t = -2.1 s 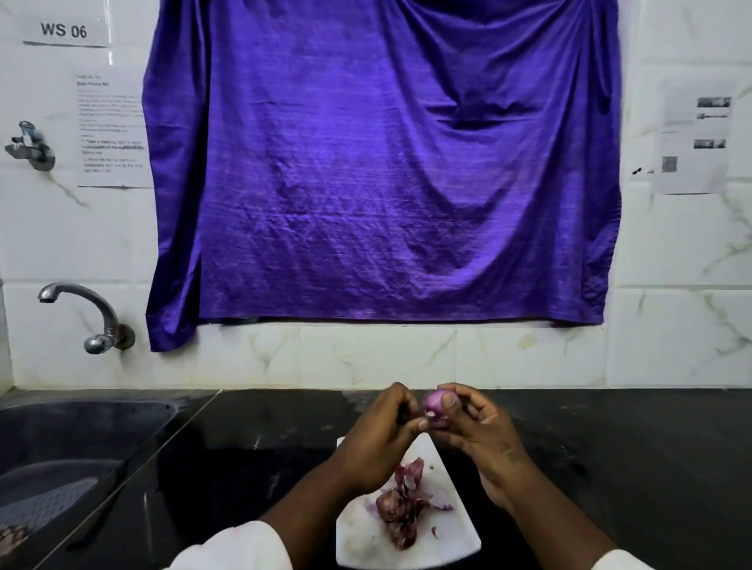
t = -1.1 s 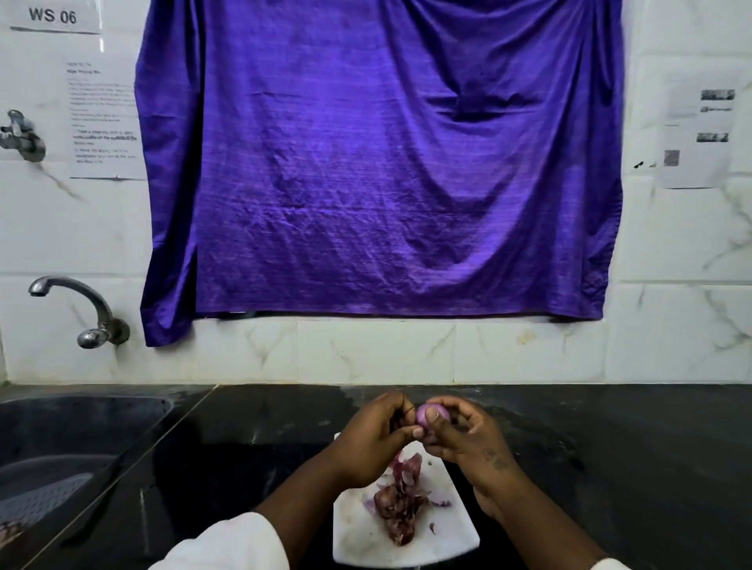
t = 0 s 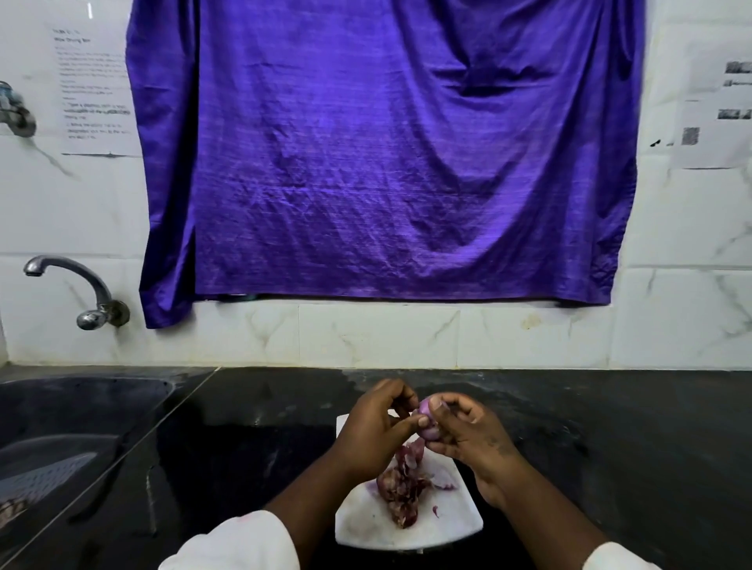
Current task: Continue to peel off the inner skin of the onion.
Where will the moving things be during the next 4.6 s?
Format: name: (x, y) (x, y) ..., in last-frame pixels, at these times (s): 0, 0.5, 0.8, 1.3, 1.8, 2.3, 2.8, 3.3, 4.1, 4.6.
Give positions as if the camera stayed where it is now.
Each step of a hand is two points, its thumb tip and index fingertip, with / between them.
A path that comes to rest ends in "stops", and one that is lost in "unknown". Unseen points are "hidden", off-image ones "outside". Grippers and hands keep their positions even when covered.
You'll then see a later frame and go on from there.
small red onion: (432, 417) (442, 404) (432, 418) (434, 422) (438, 417) (440, 412) (438, 415) (439, 414) (436, 418) (432, 424)
left hand: (424, 416)/(415, 411) (423, 424)/(412, 425) (420, 420)/(422, 393) (432, 435)/(422, 412) (433, 431)/(419, 426) (420, 420)/(418, 421) (415, 423)/(417, 423) (437, 428)/(436, 408) (439, 424)/(437, 399) (430, 434)/(421, 421)
right hand: (430, 402)/(424, 403) (447, 389)/(437, 393) (444, 403)/(427, 395) (442, 401)/(419, 400) (444, 400)/(423, 398) (428, 422)/(434, 396) (426, 436)/(432, 401) (448, 408)/(433, 392) (441, 399)/(424, 403) (432, 409)/(426, 408)

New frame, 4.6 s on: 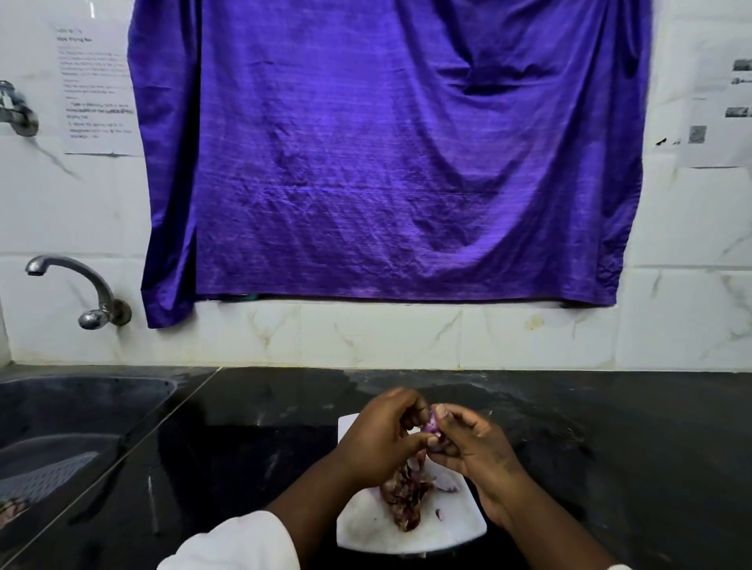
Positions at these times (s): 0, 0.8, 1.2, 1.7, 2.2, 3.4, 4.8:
left hand: (433, 437)/(424, 423) (434, 437)/(432, 427) (430, 442)/(422, 430) (430, 441)/(421, 439) (428, 437)/(431, 419) (433, 430)/(438, 413) (446, 453)/(435, 429)
right hand: (435, 412)/(428, 410) (442, 411)/(432, 425) (440, 416)/(435, 428) (438, 416)/(439, 427) (447, 408)/(443, 424) (445, 407)/(438, 423) (448, 417)/(421, 431)

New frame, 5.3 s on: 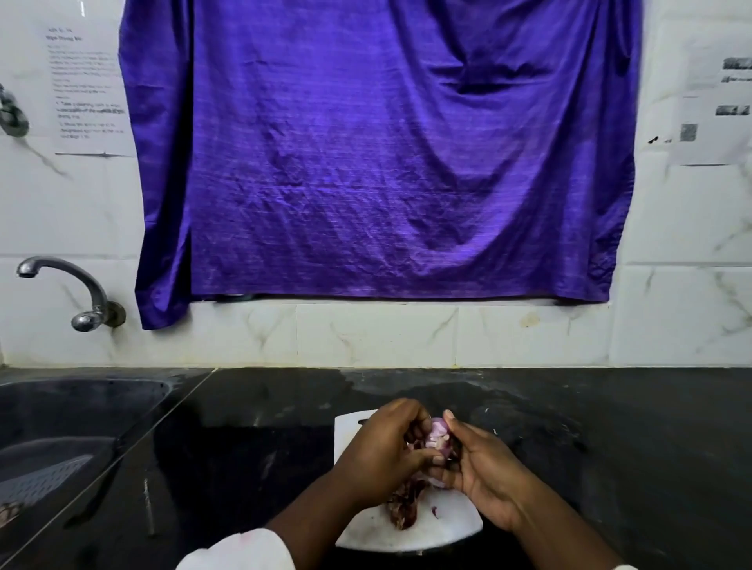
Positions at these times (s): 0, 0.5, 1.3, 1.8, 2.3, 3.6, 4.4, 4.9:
small red onion: (439, 438) (437, 430) (440, 422) (437, 419) (431, 419) (433, 423) (433, 428) (435, 429)
left hand: (438, 452)/(425, 435) (438, 444)/(433, 416) (435, 445)/(427, 433) (438, 426)/(428, 416) (414, 434)/(417, 432) (415, 435)/(411, 421) (421, 437)/(419, 440) (422, 436)/(423, 427)
right hand: (440, 414)/(417, 430) (444, 404)/(420, 419) (450, 398)/(429, 414) (441, 397)/(422, 411) (440, 394)/(425, 407) (437, 405)/(438, 410) (433, 416)/(440, 414) (438, 416)/(439, 420)

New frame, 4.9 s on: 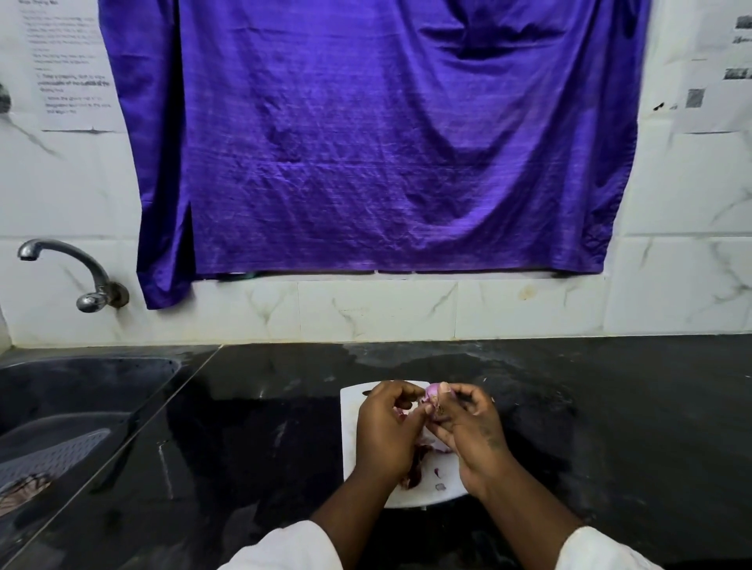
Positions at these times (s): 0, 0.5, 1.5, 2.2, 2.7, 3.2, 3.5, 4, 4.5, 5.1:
small red onion: (437, 398) (438, 403) (444, 398) (442, 400) (441, 397) (452, 394) (439, 398) stops
left hand: (425, 405)/(426, 397) (423, 408)/(423, 408) (428, 407)/(433, 411) (443, 421)/(430, 412) (448, 412)/(429, 420) (447, 422)/(443, 437) (420, 413)/(407, 426) (428, 408)/(424, 392) (422, 411)/(414, 402) (421, 409)/(416, 389)
right hand: (440, 386)/(441, 390) (435, 391)/(441, 397) (444, 381)/(450, 391) (444, 386)/(447, 395) (452, 382)/(453, 390) (463, 382)/(463, 388) (454, 389)/(444, 387) (449, 381)/(437, 379) (441, 385)/(435, 381) (442, 385)/(443, 380)

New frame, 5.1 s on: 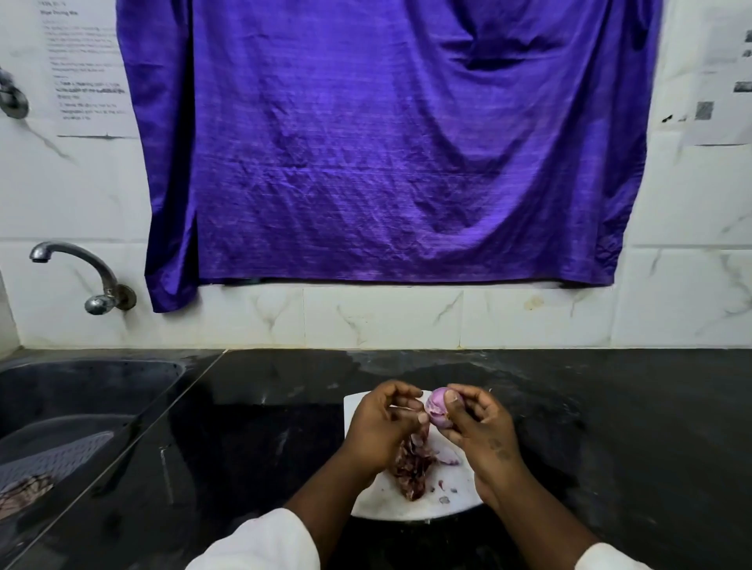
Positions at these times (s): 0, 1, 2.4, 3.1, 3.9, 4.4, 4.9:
small red onion: (442, 408) (445, 409) (450, 409) (445, 410) (430, 411) (429, 414) (425, 425)
left hand: (425, 420)/(421, 399) (430, 416)/(426, 410) (415, 408)/(414, 432) (424, 423)/(425, 426) (417, 402)/(437, 402) (413, 403)/(429, 408) (431, 408)/(411, 406)
right hand: (447, 395)/(448, 390) (445, 403)/(454, 398) (432, 405)/(452, 395) (431, 405)/(444, 402) (422, 432)/(430, 402) (419, 439)/(438, 406) (412, 449)/(430, 412)

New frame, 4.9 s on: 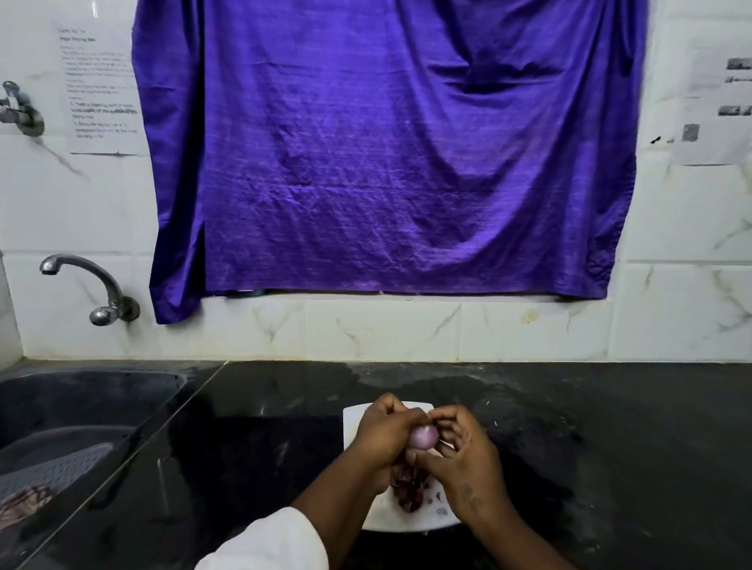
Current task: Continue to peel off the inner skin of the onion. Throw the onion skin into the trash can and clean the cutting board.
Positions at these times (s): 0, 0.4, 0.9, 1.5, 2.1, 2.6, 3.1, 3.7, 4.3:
small red onion: (423, 436) (416, 425) (424, 413) (378, 397) (398, 402) (448, 405) (443, 416) (443, 420) (457, 404)
pile of onion skins: (409, 484) (409, 484) (409, 484) (409, 484) (409, 484) (409, 484) (428, 471) (439, 460) (464, 472)
left hand: (429, 419)/(409, 417) (404, 396)/(413, 414) (413, 418)/(418, 417) (383, 389)/(381, 391) (407, 401)/(399, 390) (437, 428)/(423, 417) (457, 481)/(432, 432) (454, 463)/(440, 433) (466, 466)/(459, 452)
right hand: (410, 460)/(427, 423) (414, 448)/(428, 419) (414, 423)/(432, 409) (431, 398)/(433, 406) (404, 389)/(393, 384) (443, 386)/(438, 394) (439, 395)/(436, 397) (445, 396)/(437, 410) (452, 378)/(455, 384)

